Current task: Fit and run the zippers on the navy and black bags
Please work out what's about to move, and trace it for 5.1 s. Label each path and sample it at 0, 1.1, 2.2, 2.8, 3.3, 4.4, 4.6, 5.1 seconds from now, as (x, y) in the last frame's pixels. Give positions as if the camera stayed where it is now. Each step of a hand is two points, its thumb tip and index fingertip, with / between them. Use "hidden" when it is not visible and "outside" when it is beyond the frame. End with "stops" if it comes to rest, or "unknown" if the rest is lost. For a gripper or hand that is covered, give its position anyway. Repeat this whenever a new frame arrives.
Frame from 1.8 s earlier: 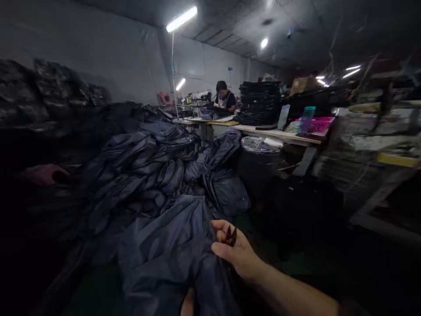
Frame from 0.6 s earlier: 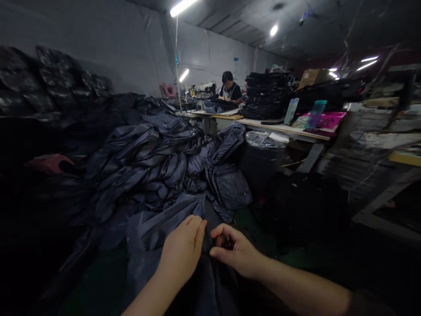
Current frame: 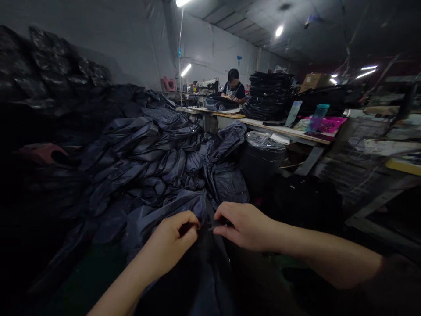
navy and black bag: (181, 259) (188, 246) (191, 244) (191, 240) (191, 241) (191, 247) stops
small dark thread snips: (222, 223) hidden hidden (212, 187) (211, 182) hidden hidden (215, 192)
left hand: (195, 228)/(199, 233) (201, 193)/(206, 195) (200, 191)/(201, 196) (198, 190)/(199, 191) (198, 190)/(200, 190) (206, 186)/(203, 189) (205, 193)/(202, 195) (204, 188)/(201, 191)
right hand: (217, 233)/(216, 224) (216, 194)/(217, 194) (213, 192)/(213, 192) (206, 193)/(207, 190) (208, 192)/(207, 190) (213, 183)/(216, 187) (213, 185)/(215, 188) (210, 201)/(208, 196)

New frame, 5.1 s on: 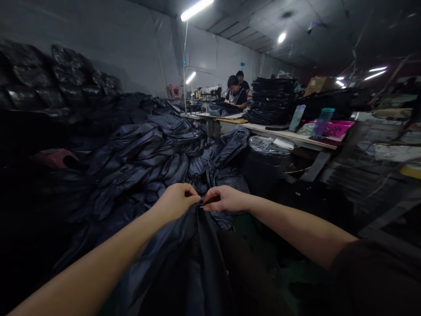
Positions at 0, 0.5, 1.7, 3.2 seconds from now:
navy and black bag: (183, 262) (183, 261) (189, 273) (185, 252)
small dark thread snips: (211, 201) (211, 194) (208, 215) hidden
left hand: (200, 197)/(197, 200) (187, 188)/(186, 182) (194, 220)/(192, 215) (201, 209)/(197, 204)
right hand: (205, 211)/(204, 205) (202, 201)/(205, 199) (200, 221)/(202, 214) (186, 299)/(200, 288)

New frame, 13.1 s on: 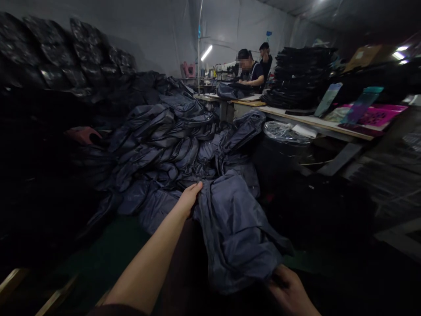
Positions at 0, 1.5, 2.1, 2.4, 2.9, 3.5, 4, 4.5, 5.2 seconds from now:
navy and black bag: (238, 233) (226, 222) (221, 224) (224, 226) (224, 226) (225, 226) (225, 227) (221, 228) (217, 230)
small dark thread snips: hidden (219, 236) (228, 222) (224, 214) (210, 218) (219, 213) (210, 224) (206, 221) (230, 240)
left hand: (205, 183)/(206, 188) (210, 243)/(209, 245) (201, 228)/(199, 220) (198, 216)/(202, 213) (194, 211)/(194, 209) (157, 216)/(139, 208) (201, 219)/(201, 221) (201, 218)/(200, 220) (203, 242)/(199, 244)
right hand: (263, 278)/(261, 280) (210, 237)/(214, 237) (213, 227)/(218, 229) (209, 214)/(210, 220) (205, 221)/(211, 218) (212, 209)/(213, 210) (208, 229)/(211, 225) (204, 225)/(205, 222) (230, 225)/(229, 219)

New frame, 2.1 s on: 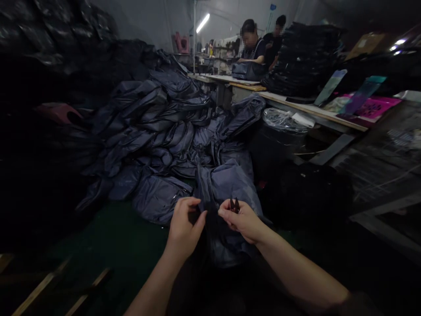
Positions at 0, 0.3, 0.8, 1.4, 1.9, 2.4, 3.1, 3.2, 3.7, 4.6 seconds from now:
small dark thread snips: (234, 207) (231, 199) (213, 204) (224, 198) (214, 209) (210, 206) (240, 225) (249, 224) (216, 229) (249, 225)
left hand: (206, 213)/(203, 205) (202, 201)/(206, 198) (198, 196)/(198, 194) (156, 201)/(136, 193) (205, 204)/(204, 206) (205, 203)/(203, 205) (207, 226)/(203, 229) (208, 226)/(202, 230) (209, 225)/(206, 229) (206, 231)/(207, 232)
right hand: (219, 211)/(223, 214) (217, 199)/(216, 205) (209, 206)/(214, 203) (218, 194)/(218, 195) (212, 214)/(214, 210) (208, 210)/(209, 207) (240, 209)/(238, 203) (246, 214)/(243, 202) (213, 233)/(213, 230) (250, 208)/(247, 210)

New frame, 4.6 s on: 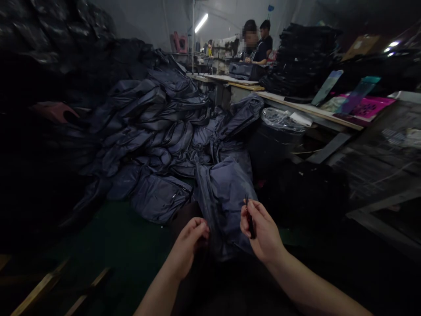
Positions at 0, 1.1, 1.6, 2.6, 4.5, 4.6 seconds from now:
navy and black bag: (225, 209) (229, 213) (228, 210) (235, 204) (232, 198) (233, 204)
small dark thread snips: (250, 219) (217, 238) (229, 219) (256, 216) hidden hidden
left hand: (208, 226)/(209, 227) (202, 235)/(204, 234) (199, 237)/(194, 225) (248, 234)/(245, 238) unknown
right hand: (251, 203)/(248, 205) (214, 244)/(209, 233) (225, 225)/(225, 215) (248, 219)/(250, 224) (231, 233)/(232, 225) (236, 235)/(236, 227)

